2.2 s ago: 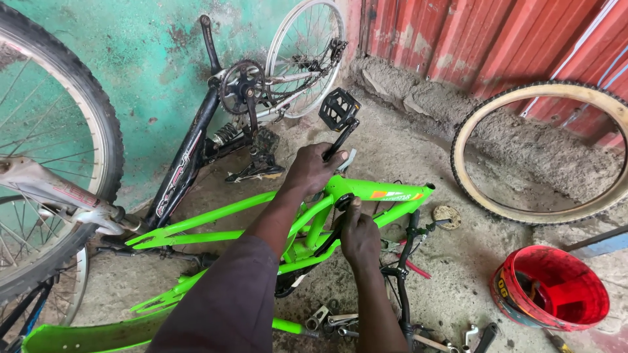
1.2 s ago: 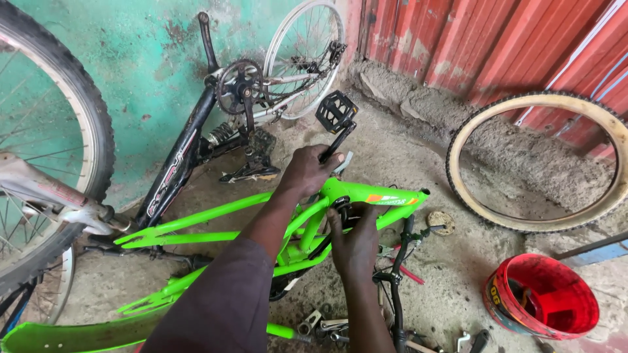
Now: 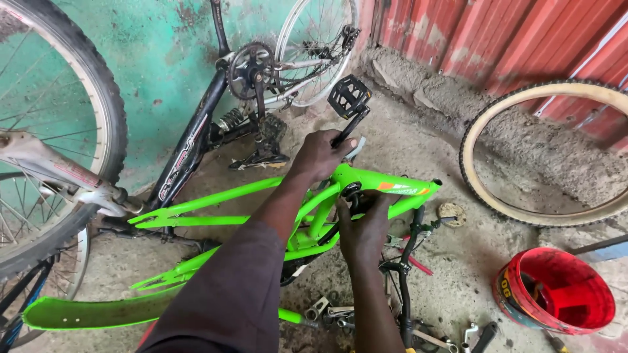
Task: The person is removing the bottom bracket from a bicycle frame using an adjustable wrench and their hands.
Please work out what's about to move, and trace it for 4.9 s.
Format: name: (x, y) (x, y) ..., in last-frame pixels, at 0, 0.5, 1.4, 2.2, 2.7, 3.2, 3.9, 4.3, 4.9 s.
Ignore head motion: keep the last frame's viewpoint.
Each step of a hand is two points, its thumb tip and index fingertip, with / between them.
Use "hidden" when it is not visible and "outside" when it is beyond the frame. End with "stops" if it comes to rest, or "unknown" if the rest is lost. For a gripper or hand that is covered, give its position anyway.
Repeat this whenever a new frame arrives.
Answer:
threaded metal bearing cone: (351, 189) (351, 197) (350, 194) (348, 192) (347, 194) (349, 193) (320, 263) (342, 234) hidden
left hand: (354, 145)/(341, 155) (350, 153)/(343, 155) (352, 149)/(343, 154) (351, 148)/(342, 152) (349, 146)/(341, 151) (352, 146)/(342, 153) (349, 143)/(342, 148) (349, 143)/(342, 148) (340, 128)/(342, 149)
right hand: (340, 199)/(365, 197) (356, 202)/(354, 216) (513, 212)/(501, 213) (346, 202)/(369, 197) (353, 196)/(349, 210) (344, 197)/(363, 198) (308, 268)/(312, 256) (337, 246)/(344, 228) (349, 218)/(340, 226)

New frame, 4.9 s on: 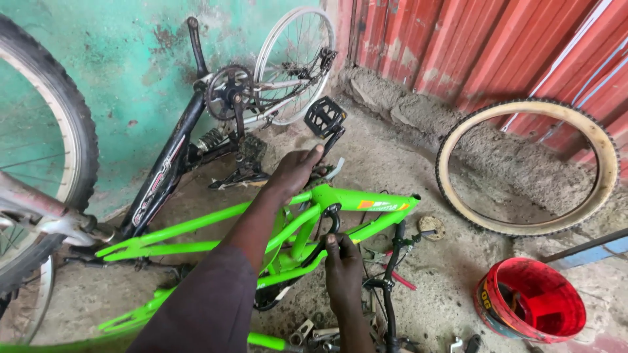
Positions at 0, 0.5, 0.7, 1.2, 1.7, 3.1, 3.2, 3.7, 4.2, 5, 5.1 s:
bright green bicycle frame: (299, 224) (303, 239) (302, 241) (300, 241) (305, 239) (303, 237) (303, 237) (302, 235) (301, 235) (300, 242) (299, 243)
black crankset with pedal and chainring: (319, 157) (309, 170) (305, 171) (317, 168) (319, 167) (309, 170) (307, 169) (302, 167) (296, 169) (279, 179) (281, 180)
dark ball bearing retainer ring: (332, 209) (338, 228) (336, 230) (335, 229) (340, 228) (328, 269) (326, 269) (320, 282) hidden hidden hidden
left hand: (319, 152)/(321, 172) (312, 164)/(316, 172) (312, 158)/(314, 171) (323, 156)/(330, 161) (324, 156)/(331, 163) (318, 154)/(318, 168) (315, 153)/(315, 167) (309, 148)/(310, 167) (303, 149)/(310, 164) (282, 158)/(282, 171) (284, 161)/(281, 175)
right hand: (329, 241)/(320, 248) (335, 242)/(323, 245) (339, 241)/(336, 243) (345, 237)/(340, 234) (340, 237)/(353, 224) (330, 274)/(335, 265) (327, 276)/(333, 268) (324, 283)/(331, 275) (358, 244)/(337, 242) (358, 213)/(336, 229) (353, 208)/(338, 228)

